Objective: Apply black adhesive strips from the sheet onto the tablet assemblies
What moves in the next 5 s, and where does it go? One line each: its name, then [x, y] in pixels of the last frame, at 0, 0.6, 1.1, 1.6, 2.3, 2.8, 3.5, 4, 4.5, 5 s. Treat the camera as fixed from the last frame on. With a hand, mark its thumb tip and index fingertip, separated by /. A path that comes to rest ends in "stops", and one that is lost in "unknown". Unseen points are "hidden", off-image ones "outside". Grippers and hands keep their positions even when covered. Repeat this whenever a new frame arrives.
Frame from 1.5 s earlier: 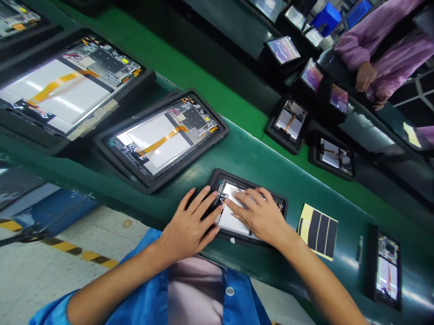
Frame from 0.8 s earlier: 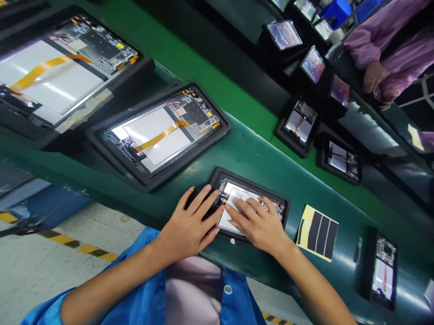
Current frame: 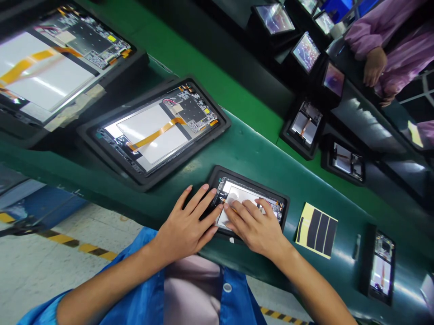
left hand: [217, 225]/[223, 206] [215, 226]/[221, 208] [216, 225]/[221, 207] [216, 226]/[221, 207] [219, 227]/[224, 207] [219, 227]/[224, 206] [219, 226]/[225, 205] [215, 223]/[222, 203] [217, 222]/[225, 204] [241, 256]/[251, 230]
right hand: [227, 223]/[225, 208] [237, 217]/[225, 207] [238, 216]/[224, 206] [237, 214]/[223, 205] [231, 217]/[224, 205] [230, 209]/[231, 205] [229, 215]/[226, 204] [228, 218]/[223, 205] [248, 213]/[242, 199] [293, 239]/[292, 228]

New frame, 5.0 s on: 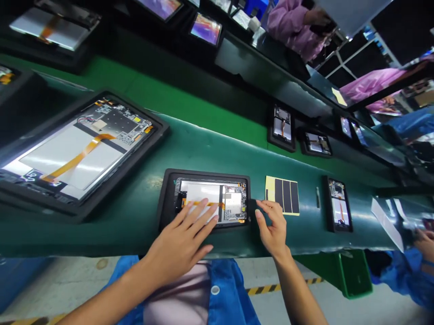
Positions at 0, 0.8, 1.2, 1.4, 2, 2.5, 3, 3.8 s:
small black adhesive strip: hidden hidden hidden hidden hidden [269, 198] [271, 199] [183, 202]
left hand: [214, 245]/[218, 218] [245, 244]/[249, 219] [263, 222]/[269, 204] [262, 223]/[267, 204] [263, 223]/[267, 206] [263, 223]/[268, 206] [259, 203]/[266, 195] [165, 222]/[180, 211]
right hand: [258, 211]/[255, 202] [274, 221]/[276, 207] [273, 197]/[269, 195] [267, 191]/[263, 189] [265, 189]/[265, 192] [275, 192]/[272, 195] [280, 199]/[274, 202] [186, 199]/[185, 202]

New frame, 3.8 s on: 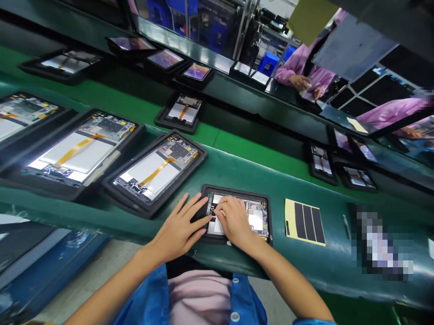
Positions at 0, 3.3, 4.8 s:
open tablet assembly in black tray: [321, 162] [241, 225] [241, 221]
right hand: [217, 210]/[216, 213] [250, 243]/[243, 231] [220, 236]/[221, 220]

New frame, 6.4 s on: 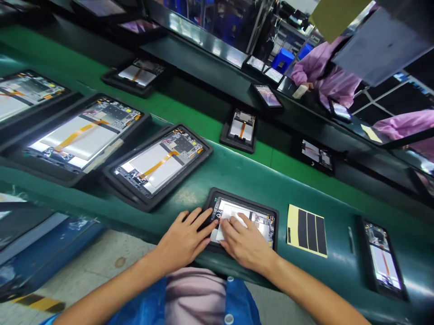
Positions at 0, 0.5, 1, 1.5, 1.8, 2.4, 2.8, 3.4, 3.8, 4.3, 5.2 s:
small black adhesive strip: hidden hidden hidden hidden hidden [289, 232] [301, 229] [254, 232] [217, 217] [217, 216] hidden
left hand: [210, 236]/[217, 222] [210, 236]/[218, 223] [211, 232]/[222, 222] [279, 256]/[284, 241] [282, 254]/[289, 239] [283, 255]/[287, 239] [284, 254]/[288, 239] [235, 205]/[242, 199] [199, 228]/[211, 221] [212, 240]/[220, 224] [195, 223]/[205, 203]
right hand: [217, 243]/[217, 226] [226, 226]/[220, 219] [257, 225]/[253, 222] [294, 227]/[287, 225] [297, 232]/[291, 227] [294, 231]/[289, 232] [304, 227]/[300, 227] [258, 234]/[256, 236] [221, 223]/[223, 227] [222, 218]/[225, 223] [238, 255]/[238, 251]

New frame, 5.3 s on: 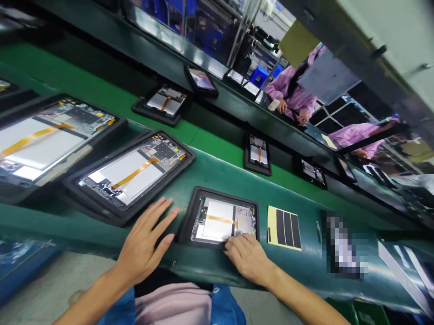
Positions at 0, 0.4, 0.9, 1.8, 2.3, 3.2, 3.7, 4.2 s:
open tablet assembly in black tray: [221, 220] [263, 168] [303, 176] stops
open tablet assembly in black tray: [258, 152] [258, 152] [266, 154] [220, 195] [216, 235] [215, 229] stops
left hand: [169, 232]/[180, 210] [163, 232]/[173, 212] [163, 233]/[174, 214] [191, 215]/[186, 211] [186, 216]/[186, 213] [183, 240]/[195, 228] [182, 243]/[192, 231] [180, 245]/[191, 231]
right hand: [227, 248]/[225, 248] [262, 190]/[262, 188] [262, 173]/[264, 169] [209, 260]/[210, 230] [210, 246]/[205, 234] [190, 253]/[194, 228] [190, 256]/[193, 230] [195, 250]/[193, 229]

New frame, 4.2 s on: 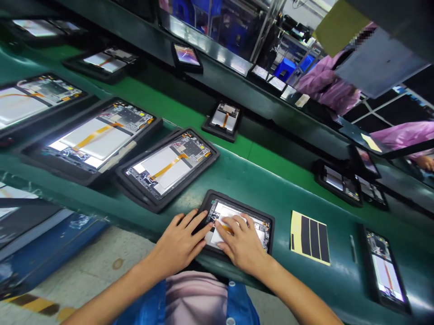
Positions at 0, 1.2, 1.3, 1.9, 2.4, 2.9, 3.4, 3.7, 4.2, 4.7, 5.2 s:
small black adhesive strip: hidden hidden hidden hidden hidden hidden hidden hidden [293, 240] [293, 240] [306, 242]
left hand: [203, 237]/[213, 226] [203, 238]/[213, 226] [202, 237]/[212, 227] [202, 239]/[211, 228] [203, 240]/[212, 227] [203, 239]/[211, 227] [204, 236]/[212, 225] [205, 235]/[212, 224] [271, 246]/[276, 235] [287, 238]/[293, 231] [287, 238]/[292, 232]
right hand: [216, 244]/[214, 224] [222, 240]/[215, 225] [221, 242]/[214, 225] [219, 244]/[216, 224] [219, 245]/[216, 225] [220, 243]/[216, 223] [220, 242]/[215, 224] [231, 243]/[226, 229] [297, 236]/[291, 232] [296, 235]/[292, 235] [311, 240]/[307, 242]

